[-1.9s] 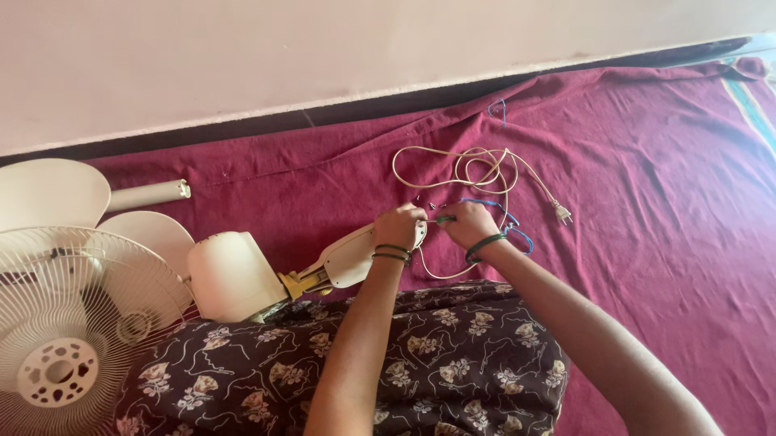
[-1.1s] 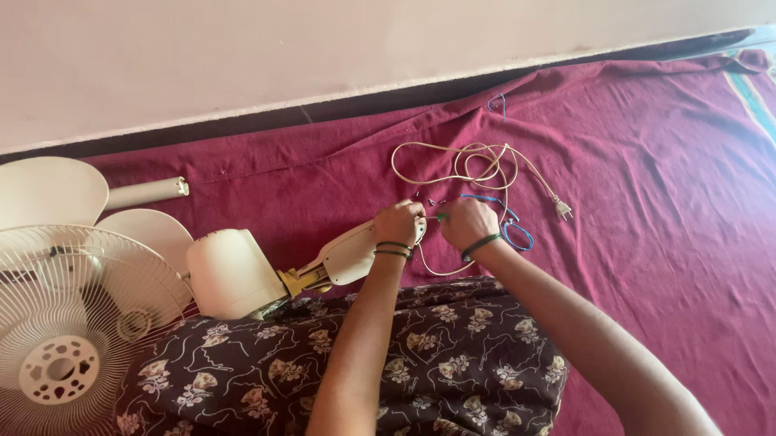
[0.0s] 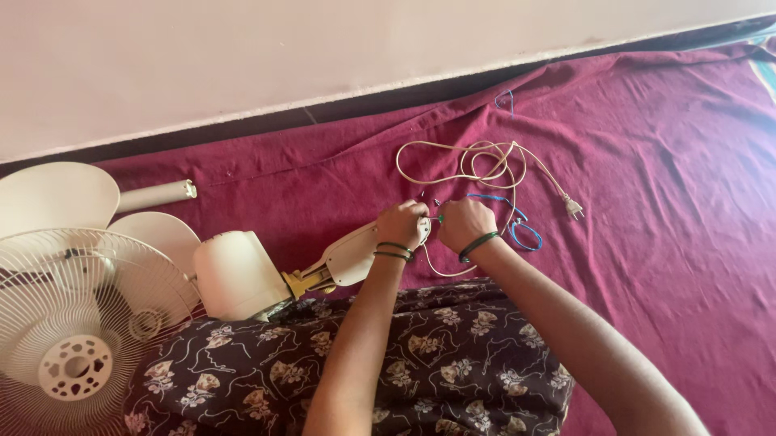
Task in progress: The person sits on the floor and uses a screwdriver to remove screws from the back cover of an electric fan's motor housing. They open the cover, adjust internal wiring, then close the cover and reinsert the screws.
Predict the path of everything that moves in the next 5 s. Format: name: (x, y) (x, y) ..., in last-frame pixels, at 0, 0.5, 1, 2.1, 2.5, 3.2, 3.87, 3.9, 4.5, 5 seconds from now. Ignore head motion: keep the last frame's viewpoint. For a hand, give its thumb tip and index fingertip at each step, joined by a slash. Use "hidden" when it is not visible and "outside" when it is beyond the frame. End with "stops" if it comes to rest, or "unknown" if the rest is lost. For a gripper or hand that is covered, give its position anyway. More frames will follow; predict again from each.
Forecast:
green-handled screwdriver: (440, 219) (435, 215) (439, 220) (451, 198) (451, 198) (461, 190) (468, 182) (467, 183) (436, 197) (440, 196)
oval cream back cover: (363, 249) (363, 249) (363, 249) (363, 249) (363, 249) (363, 249) (363, 249) (363, 249) (380, 233) (380, 234)
left hand: (424, 216)/(425, 215) (423, 216)/(426, 217) (425, 217)/(424, 217) (433, 210)/(420, 209) (425, 213)/(428, 205) (422, 198)/(413, 201) (428, 197)/(430, 190) (428, 199)/(428, 190) (364, 251)/(386, 198) (382, 262)/(379, 203)
right hand: (444, 222)/(442, 219) (445, 230)/(432, 218) (451, 233)/(434, 226) (461, 200)/(455, 191) (460, 200)/(454, 194) (469, 195)/(460, 189) (476, 189)/(467, 181) (476, 189)/(467, 180) (435, 203)/(431, 188) (442, 204)/(437, 190)

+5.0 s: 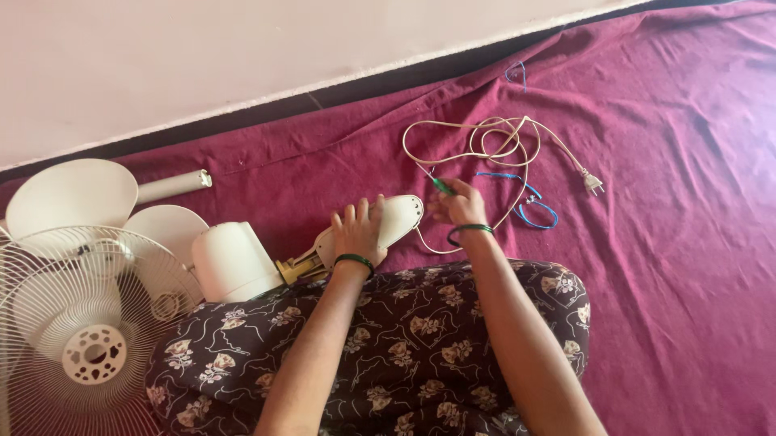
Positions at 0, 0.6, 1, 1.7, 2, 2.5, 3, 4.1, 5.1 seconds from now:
green-handled screwdriver: (440, 185) (446, 217) (447, 219) (432, 222) (437, 225) (438, 224) (437, 226) (444, 229) (448, 227)
oval cream back cover: (383, 224) (352, 242) stops
left hand: (383, 252)/(379, 194) (409, 228)/(390, 191) (412, 230)/(392, 192) (396, 226)/(392, 197) (401, 230)/(394, 199) (410, 232)/(399, 200) (409, 226)/(400, 198) (422, 217)/(427, 218) (430, 221)/(433, 221)
right hand: (442, 194)/(437, 179) (445, 219)/(446, 214) (446, 220)/(448, 215) (438, 234)/(434, 223) (436, 230)/(433, 214) (439, 228)/(438, 226) (438, 230)/(436, 223) (441, 236)/(438, 224) (446, 229)/(444, 221)

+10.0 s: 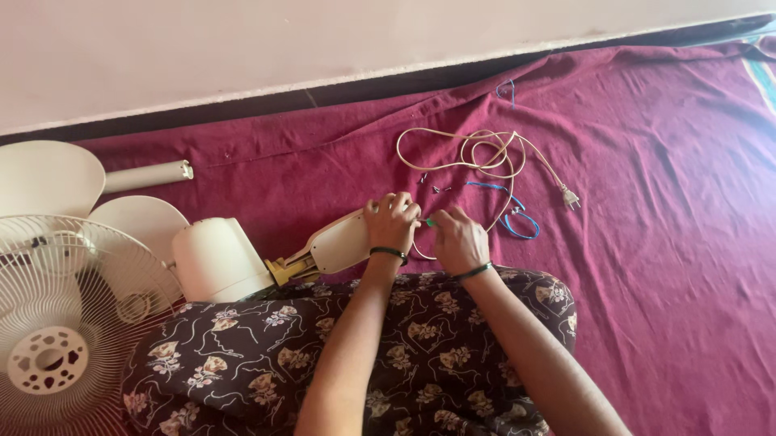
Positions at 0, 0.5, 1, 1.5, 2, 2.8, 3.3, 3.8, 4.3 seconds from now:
left hand: (419, 223)/(417, 212) (422, 218)/(420, 220) (423, 218)/(421, 219) (420, 219)/(419, 219) (418, 226)/(418, 213) (424, 218)/(420, 217) (426, 211)/(424, 212) (433, 219)/(433, 209) (436, 220)/(434, 211)
right hand: (439, 223)/(435, 220) (438, 225)/(440, 214) (436, 225)/(446, 214) (438, 230)/(428, 216) (439, 229)/(425, 220) (438, 223)/(441, 212) (437, 230)/(433, 216) (442, 222)/(438, 209) (442, 219)/(446, 205)

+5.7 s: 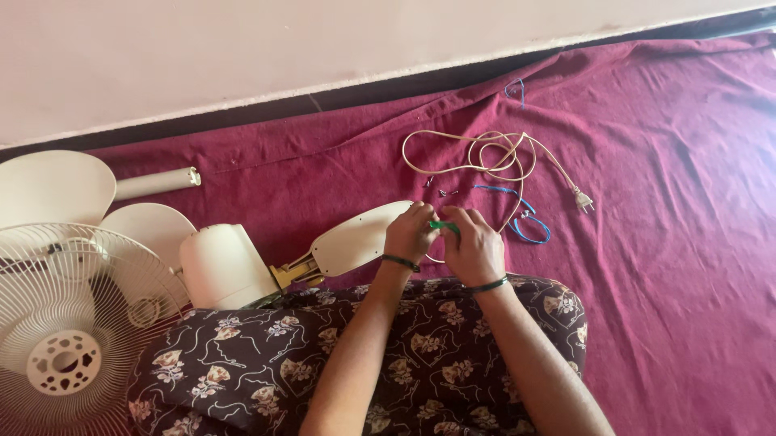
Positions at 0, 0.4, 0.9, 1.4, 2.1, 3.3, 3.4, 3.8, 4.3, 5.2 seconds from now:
green-handled screwdriver: (443, 225) (437, 223) (435, 221) (432, 216) (427, 218) (466, 196) stops
left hand: (440, 225)/(435, 216) (440, 224)/(435, 213) (431, 220)/(427, 213) (436, 223)/(436, 211) (409, 219)/(412, 214) (412, 216)/(404, 214) (419, 214)/(407, 211) (412, 217)/(412, 213) (420, 216)/(407, 211) (420, 215)/(406, 206)
right hand: (448, 227)/(443, 218) (448, 226)/(439, 214) (432, 232)/(437, 211) (451, 222)/(440, 207) (446, 225)/(430, 218) (473, 198)/(468, 189) stops

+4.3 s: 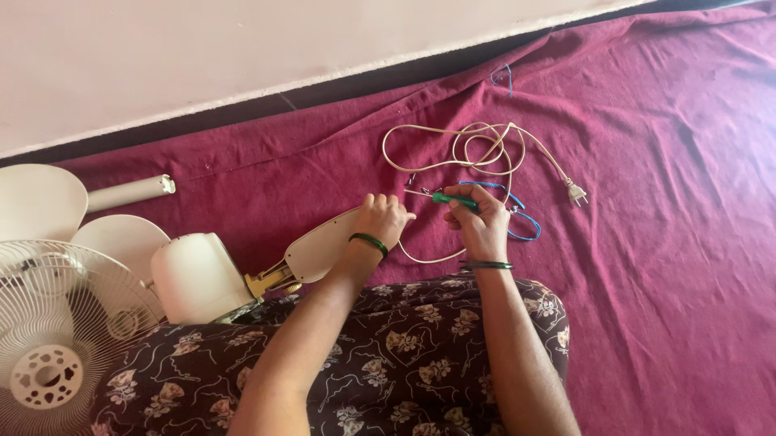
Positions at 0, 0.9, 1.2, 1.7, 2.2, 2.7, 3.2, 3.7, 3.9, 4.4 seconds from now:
green-handled screwdriver: (445, 199) (444, 199) (444, 199) (449, 195) (437, 190) (417, 214) (426, 211) (442, 196) (436, 199) (429, 202)
oval cream back cover: (336, 243) (336, 243) (336, 243) (336, 243) (336, 243) (341, 242) (342, 242) (309, 208) (286, 205) (287, 197)
left hand: (409, 219)/(396, 215) (408, 218)/(394, 209) (399, 219)/(401, 216) (422, 204)/(416, 194) (327, 208)/(331, 202) (299, 265)/(294, 256) (302, 262)/(292, 258) (262, 246)/(280, 249) (248, 220)/(260, 221) (294, 223)/(262, 195)
right hand: (455, 201)/(449, 190) (452, 201)/(447, 191) (453, 201)/(447, 190) (457, 198)/(452, 187) (455, 187)/(449, 183) (421, 208)/(425, 203) (436, 200)/(433, 201) (462, 189)/(453, 190) (457, 197)/(445, 191) (436, 218)/(430, 204)

